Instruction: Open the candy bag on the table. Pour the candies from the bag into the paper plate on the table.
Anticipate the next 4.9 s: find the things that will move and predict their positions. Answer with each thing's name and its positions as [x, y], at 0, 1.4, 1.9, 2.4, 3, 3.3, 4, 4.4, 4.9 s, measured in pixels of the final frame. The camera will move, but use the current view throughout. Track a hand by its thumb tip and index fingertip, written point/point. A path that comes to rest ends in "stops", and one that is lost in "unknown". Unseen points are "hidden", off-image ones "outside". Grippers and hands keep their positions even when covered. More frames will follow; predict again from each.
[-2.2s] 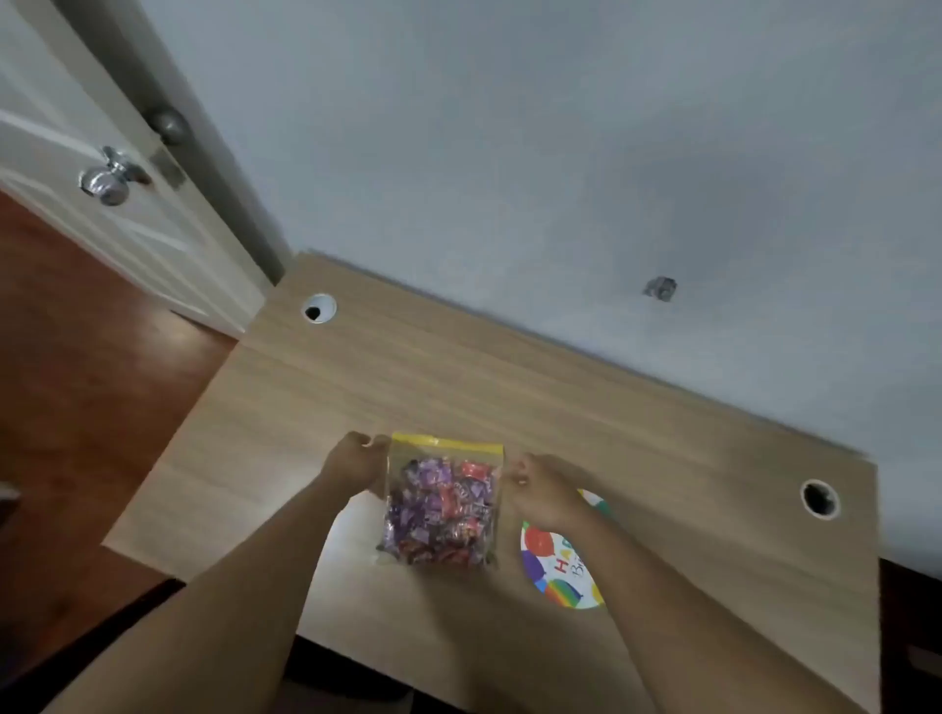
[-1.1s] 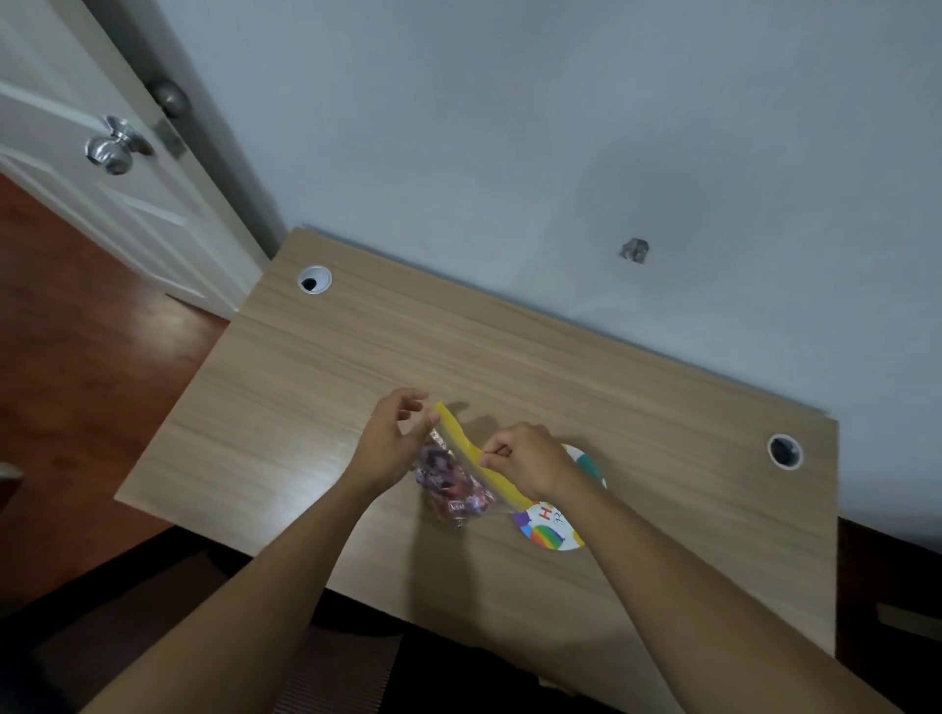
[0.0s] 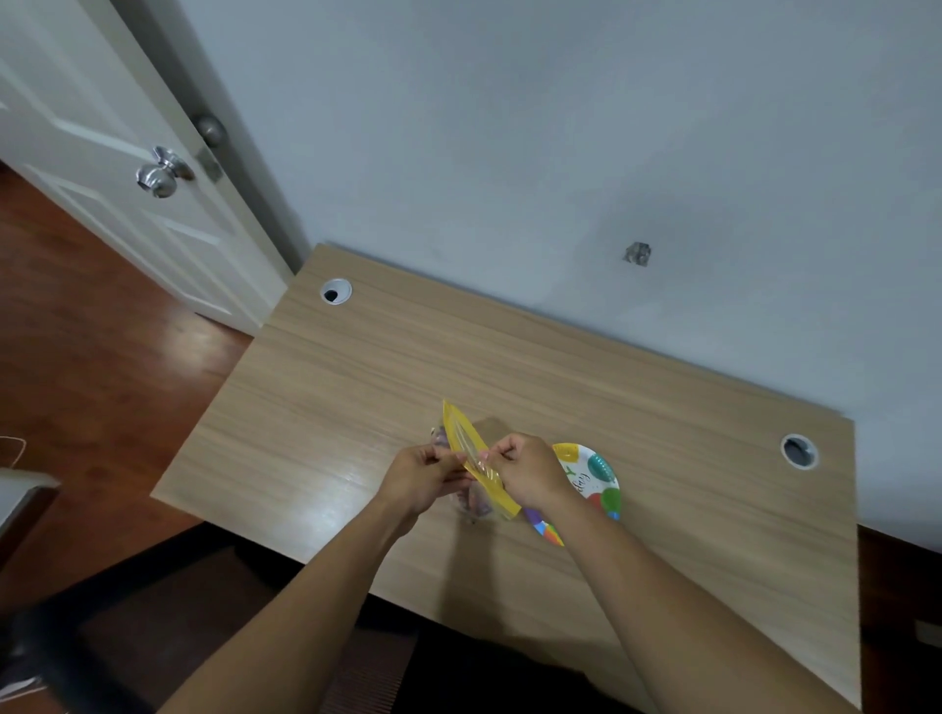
clear zip candy bag with yellow seal: [471, 468] [501, 471] [571, 466] [594, 538] [589, 541] [586, 540] [584, 541] [584, 542] [579, 549]
left hand: [462, 459]/[465, 471] [480, 490]/[499, 424] [557, 458]/[541, 497] [578, 510]/[578, 505] [580, 518]/[589, 512] [569, 521]/[588, 526] [579, 520]/[558, 546] [577, 521]/[554, 548] [575, 535]/[564, 552]
right hand: [481, 453]/[488, 461] [524, 416]/[534, 420] [649, 444]/[597, 452] [603, 540]/[596, 531] [606, 540]/[599, 539] [599, 543]/[602, 560] [608, 542]/[605, 564] [606, 541]/[597, 553] [597, 550]/[597, 564]

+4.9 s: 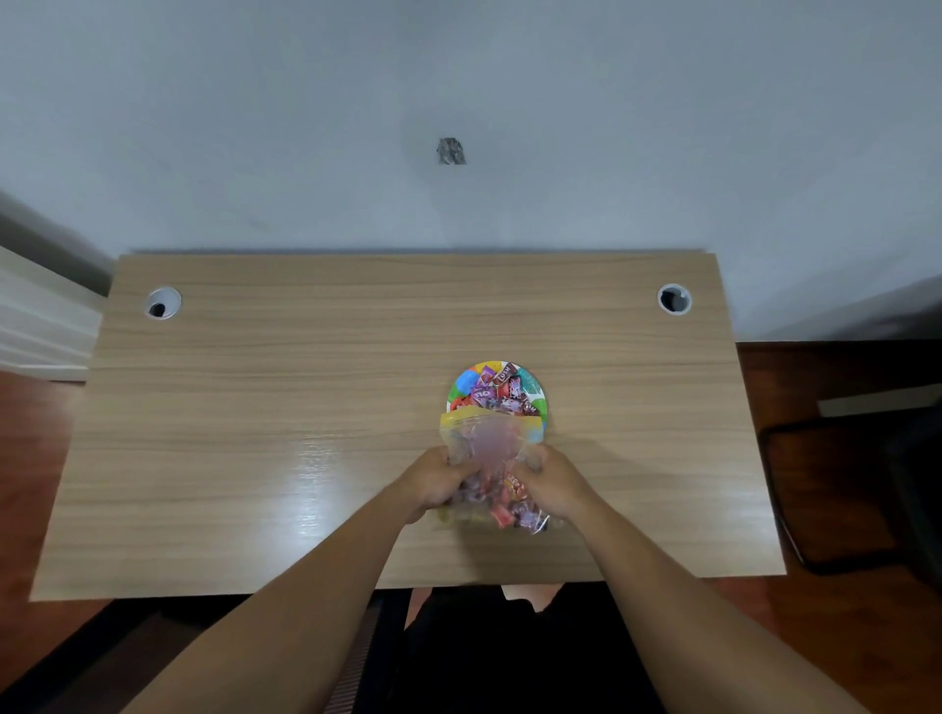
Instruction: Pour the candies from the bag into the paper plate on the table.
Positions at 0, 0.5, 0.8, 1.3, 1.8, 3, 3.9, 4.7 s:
clear zip candy bag with yellow seal: [493, 468] [497, 473] [498, 476] [500, 473] [503, 469] [500, 473] [511, 475] [491, 457]
left hand: [485, 457]/[480, 477] [488, 463]/[482, 476] [491, 471]/[483, 472] [497, 471]/[486, 458] [500, 466]/[489, 443] [492, 458]/[490, 447] [502, 459]/[499, 461] [469, 427]/[477, 431]
right hand: [509, 462]/[515, 475] [513, 469]/[516, 470] [510, 470]/[519, 463] [514, 464]/[523, 459] [512, 458]/[520, 454] [513, 462]/[511, 454] [520, 460]/[524, 464] [522, 432]/[519, 442]

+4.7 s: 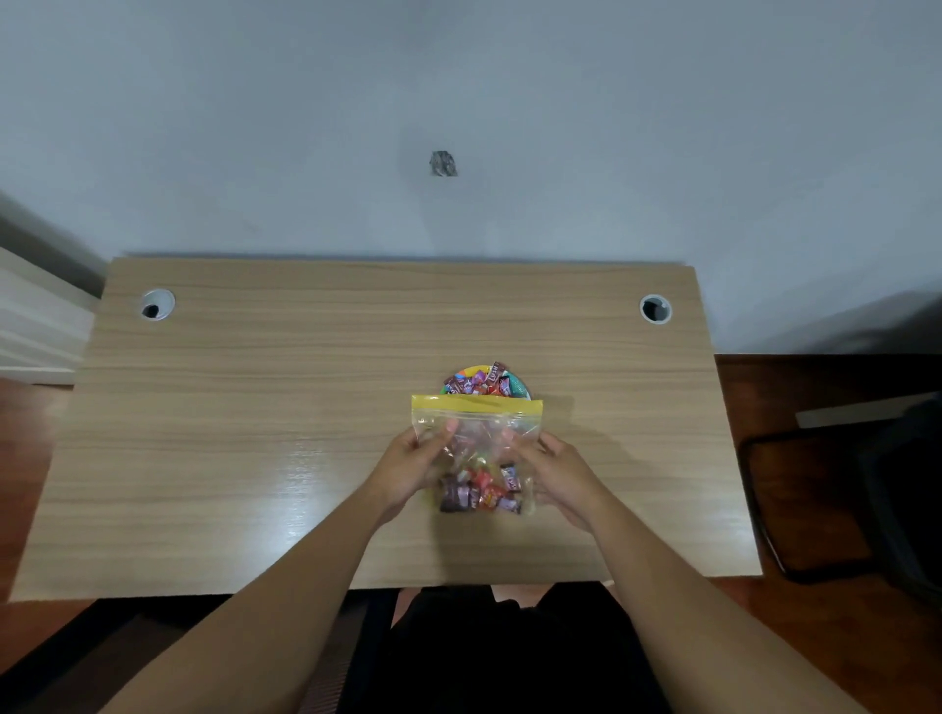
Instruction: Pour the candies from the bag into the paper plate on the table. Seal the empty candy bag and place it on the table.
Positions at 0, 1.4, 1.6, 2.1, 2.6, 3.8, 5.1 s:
clear zip candy bag with yellow seal: [478, 455] [418, 363] [403, 365] [383, 358] [363, 361] [216, 358] [331, 393]
left hand: [457, 425]/[465, 431] [377, 348]/[372, 345] [366, 339]/[364, 338] [349, 337]/[343, 336] [289, 329]/[297, 326] [88, 345]/[103, 356] [227, 363]/[219, 359]
right hand: [508, 430]/[506, 441] [418, 373]/[418, 337] [372, 353]/[382, 342] [348, 340]/[362, 338] [334, 351]/[351, 347] [444, 386]/[458, 388] [385, 396]/[378, 388]

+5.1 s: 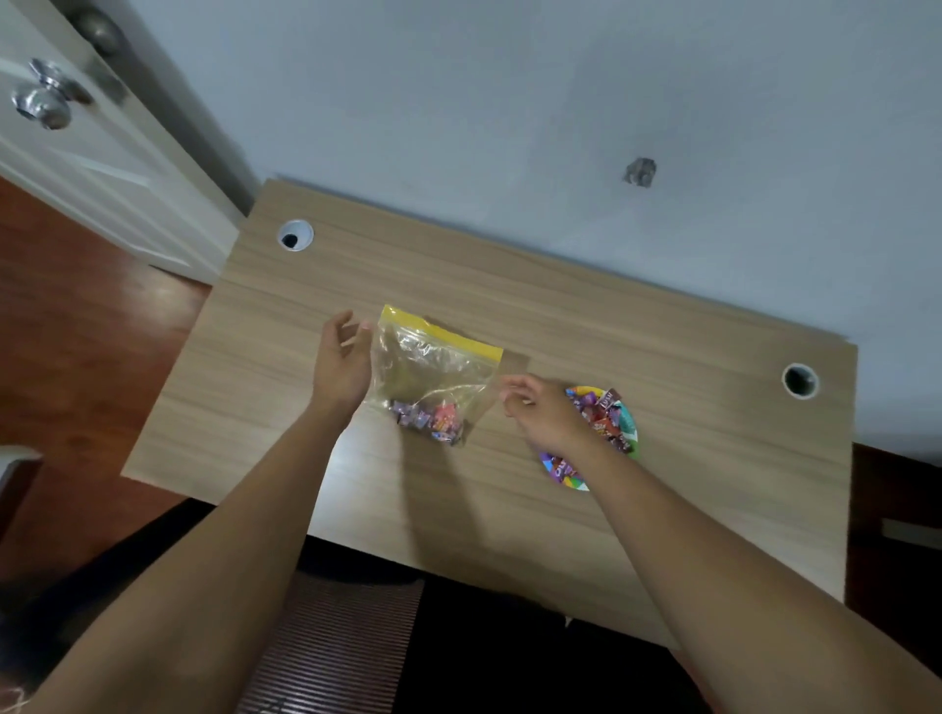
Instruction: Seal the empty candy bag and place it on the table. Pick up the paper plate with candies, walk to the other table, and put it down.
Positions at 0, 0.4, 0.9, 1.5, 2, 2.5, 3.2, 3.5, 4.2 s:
colorful birthday paper plate: [589, 437] [589, 437] [589, 437] [578, 447] [580, 459] [639, 463] [853, 622] outside outside
left hand: [368, 324]/[357, 315] [447, 347]/[448, 345] [531, 440]/[524, 439] [534, 451]/[540, 451] [541, 459]/[545, 458] [605, 441]/[606, 444] [852, 578]/[835, 576] outside outside
right hand: [505, 398]/[497, 386] [619, 419]/[614, 413] [627, 412]/[620, 387] [631, 426]/[624, 417] [628, 449]/[625, 443] [697, 471]/[696, 470] outside outside outside

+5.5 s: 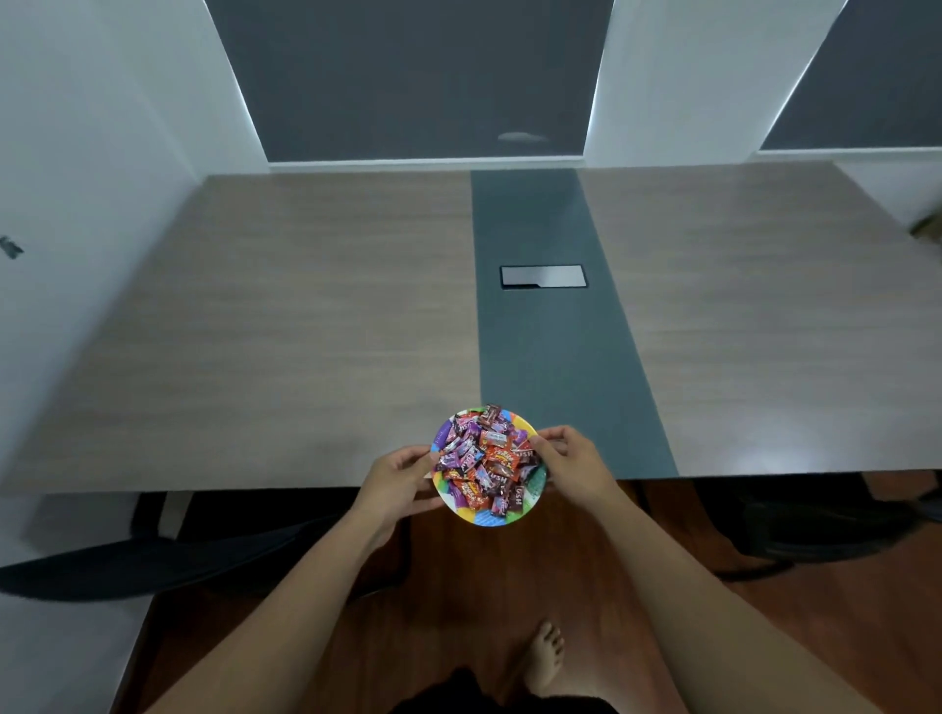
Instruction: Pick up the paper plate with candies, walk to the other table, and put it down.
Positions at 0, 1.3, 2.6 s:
colorful birthday paper plate: [489, 467] [544, 284] [544, 279]
left hand: [437, 453]/[443, 456] [510, 267]/[512, 275] [512, 269]/[514, 275]
right hand: [534, 437]/[539, 442] [578, 275]/[578, 282] [575, 273]/[572, 278]

